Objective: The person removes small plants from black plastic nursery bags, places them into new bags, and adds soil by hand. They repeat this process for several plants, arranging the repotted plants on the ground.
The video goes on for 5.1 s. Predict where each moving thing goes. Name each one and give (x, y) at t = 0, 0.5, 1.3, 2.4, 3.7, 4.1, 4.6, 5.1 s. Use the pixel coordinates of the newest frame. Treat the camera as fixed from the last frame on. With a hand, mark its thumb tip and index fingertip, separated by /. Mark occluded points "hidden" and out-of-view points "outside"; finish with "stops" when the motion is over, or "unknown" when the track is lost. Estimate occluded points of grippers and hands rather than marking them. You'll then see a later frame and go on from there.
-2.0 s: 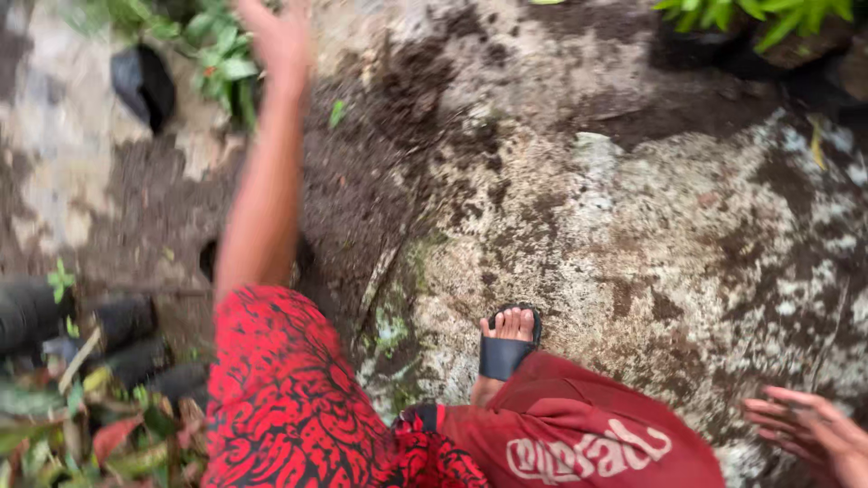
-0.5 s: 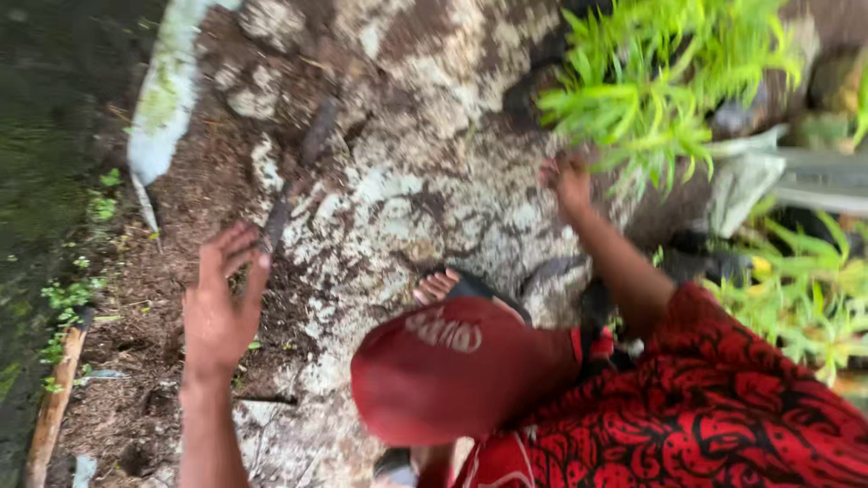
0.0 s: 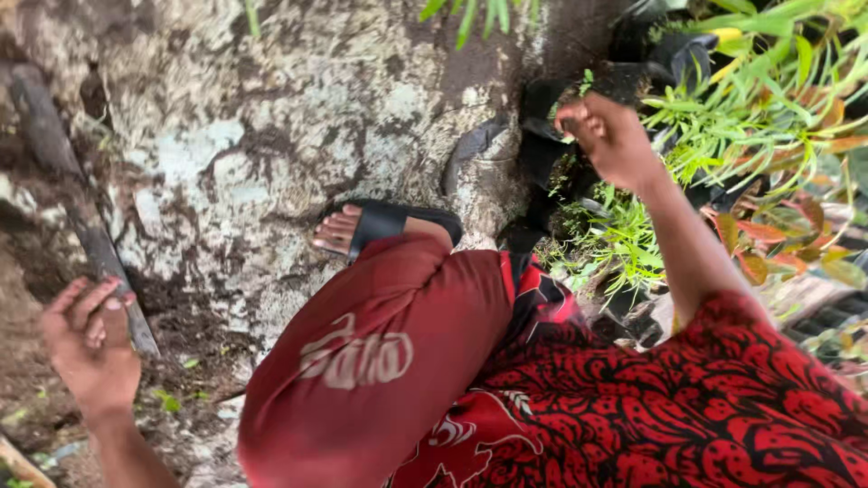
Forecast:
narrow-leaved plant in black nursery bag: (692, 136) (692, 136) (559, 13) (393, 137) outside outside (484, 409) (546, 324)
left hand: (118, 299)/(88, 286) (103, 199)/(64, 174) (243, 176)/(232, 149) (304, 138)/(300, 143) (304, 474)/(313, 459) (367, 466)/(374, 454) (498, 374)/(487, 362) (548, 291)/(535, 285)
right hand: (564, 123)/(556, 117) (478, 140)/(480, 120) (499, 115)/(499, 119) (623, 179)/(631, 163) (165, 480)/outside outside (459, 416)/(460, 405) (487, 385)/(482, 376)

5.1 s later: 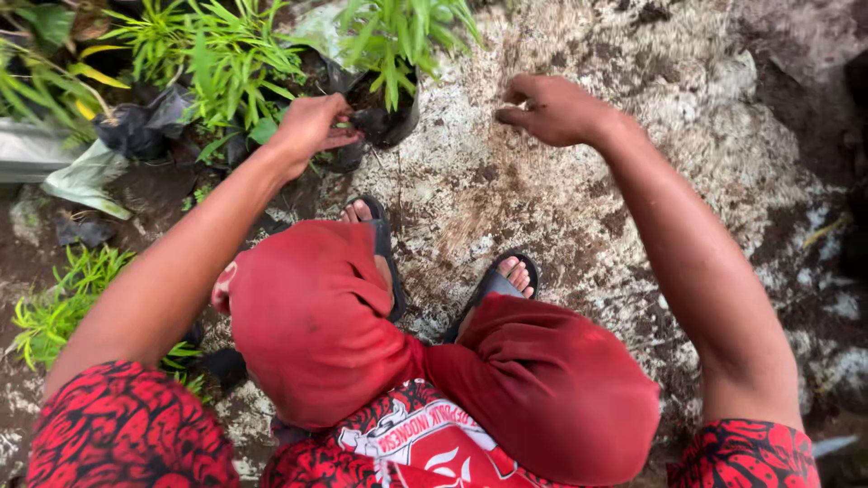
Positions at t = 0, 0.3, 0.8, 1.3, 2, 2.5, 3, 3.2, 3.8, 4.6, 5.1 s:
narrow-leaved plant in black nursery bag: (391, 68) (479, 43) (500, 62) (520, 35) (479, 89) (482, 74) (496, 62) (479, 67) (482, 87) (505, 57) (474, 39)
left hand: (347, 98)/(353, 113) (449, 61)/(455, 78) (478, 98)/(473, 106) (434, 109)/(423, 96) (462, 98)/(457, 78) (475, 84)/(470, 51) (499, 71)/(487, 26) (491, 73)/(476, 27) (488, 97)/(482, 94) (491, 72)/(496, 52) (482, 62)/(480, 45)
right hand: (498, 116)/(512, 107) (566, 150)/(580, 148) (510, 192)/(519, 192) (504, 70)/(505, 55) unknown

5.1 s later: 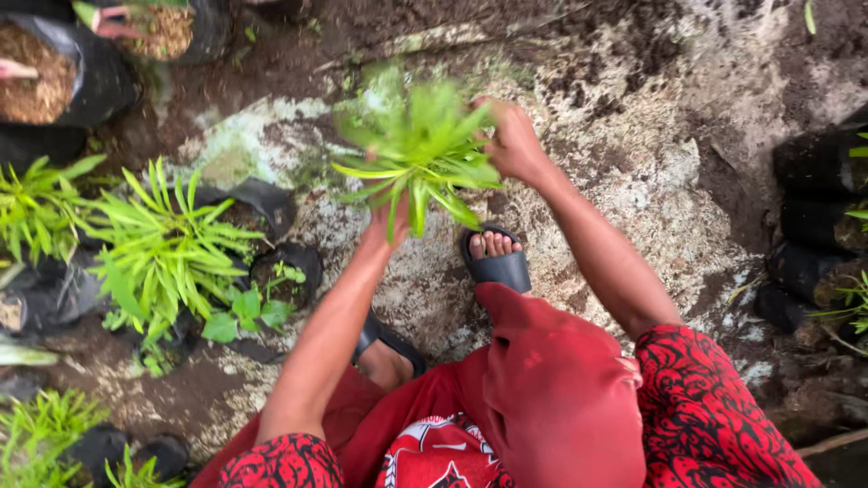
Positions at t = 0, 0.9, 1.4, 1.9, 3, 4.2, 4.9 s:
narrow-leaved plant in black nursery bag: (423, 152) (409, 171) (404, 176) (423, 137) (458, 96) (432, 98) (455, 127)
left hand: (434, 169)/(429, 150) (432, 172)/(399, 134) (437, 182)/(416, 153) (442, 142)/(427, 114) (473, 118)/(457, 97) (427, 154)/(419, 128) (450, 151)/(443, 118)
right hand: (471, 119)/(476, 122) outside outside outside (491, 188)/(484, 146) (632, 13)/outside (578, 50)/(617, 1)

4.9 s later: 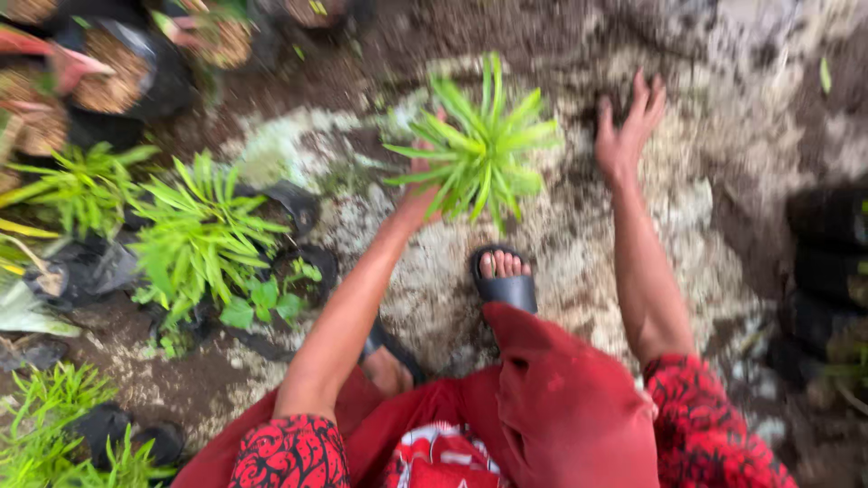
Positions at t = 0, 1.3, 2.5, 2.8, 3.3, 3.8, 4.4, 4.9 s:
narrow-leaved plant in black nursery bag: (477, 152) (496, 163) (474, 210) (457, 205) (422, 170) (435, 156) (841, 290) (852, 243)
left hand: (471, 174)/(467, 142) (494, 179)/(497, 141) (478, 198)/(471, 163) (463, 197)/(452, 156) (439, 200)/(436, 167) (431, 190)/(424, 182) (488, 195)/(489, 192) (453, 144)/(452, 130)
right hand: (600, 91)/(639, 49) (533, 163)/(525, 138) (504, 181)/(487, 156) (479, 196)/(470, 156) (470, 199)/(477, 165) (490, 180)/(483, 173) (783, 256)/(775, 256) (815, 252)/(800, 245)

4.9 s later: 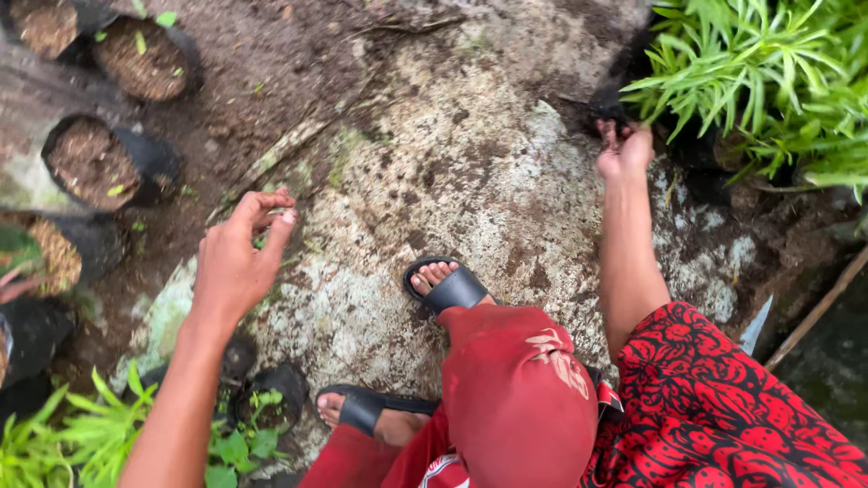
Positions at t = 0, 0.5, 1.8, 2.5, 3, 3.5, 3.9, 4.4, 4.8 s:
narrow-leaved plant in black nursery bag: (122, 434) (122, 434) (122, 434) (122, 434) (122, 434) (163, 416) (72, 448) (257, 220) (259, 233)
small black soil bag with weeds: hidden hidden (266, 280) (156, 279) (162, 287) stops
small black soil bag with weeds: hidden hidden (277, 237) (161, 244) (146, 258) stops
left hand: (292, 219)/(286, 207) (324, 350)/(339, 342) (281, 293)/(303, 297) (167, 285)/(189, 270) (202, 356)/(210, 329) (175, 477)/outside outside (312, 254)/(327, 261) (299, 268)/(293, 273)
right hand: (653, 98)/(640, 100) (454, 130)/(448, 152) (347, 193)/(346, 211) (226, 199)/(229, 209) (289, 285)/(288, 286) (317, 304)/(309, 305) (315, 282)/(311, 287) (335, 241)/(321, 229) (319, 231)/(312, 229)

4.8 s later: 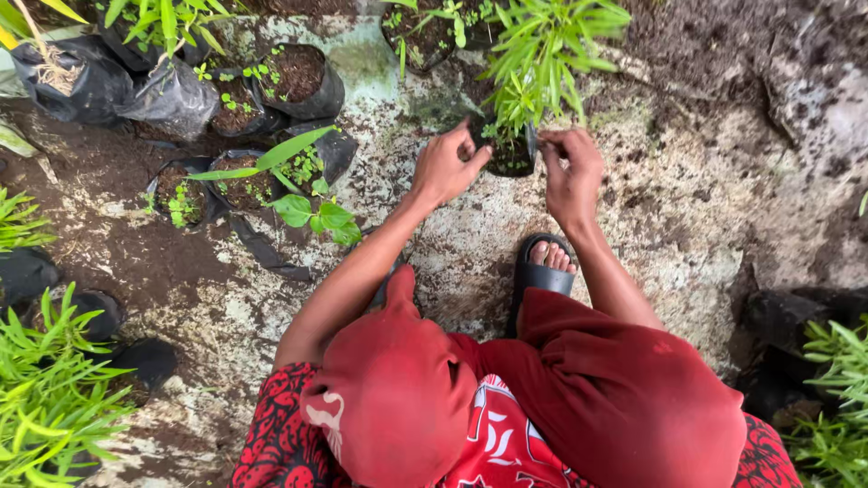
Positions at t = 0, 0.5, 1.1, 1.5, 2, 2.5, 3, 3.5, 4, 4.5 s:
narrow-leaved plant in black nursery bag: (526, 95) (524, 94) (530, 102) (523, 93) (519, 97) (475, 168) (475, 179) (479, 159) (455, 177) (453, 183)
left hand: (488, 147)/(471, 142) (492, 157)/(479, 161) (491, 169)/(478, 176) (522, 112)/(496, 77) (525, 93)/(512, 54) (483, 170)/(489, 142) (474, 153)/(489, 147) (474, 118)/(497, 128) (464, 153)/(468, 143) (461, 163)/(469, 145)
right hand: (540, 146)/(539, 138) (523, 148)/(522, 134) (534, 173)/(534, 160) (588, 138)/(585, 132) (527, 151)/(529, 143) (534, 160)/(532, 153) (596, 104)/(603, 89) (529, 150)/(529, 150) (465, 48)/(462, 5) (491, 22)/outside

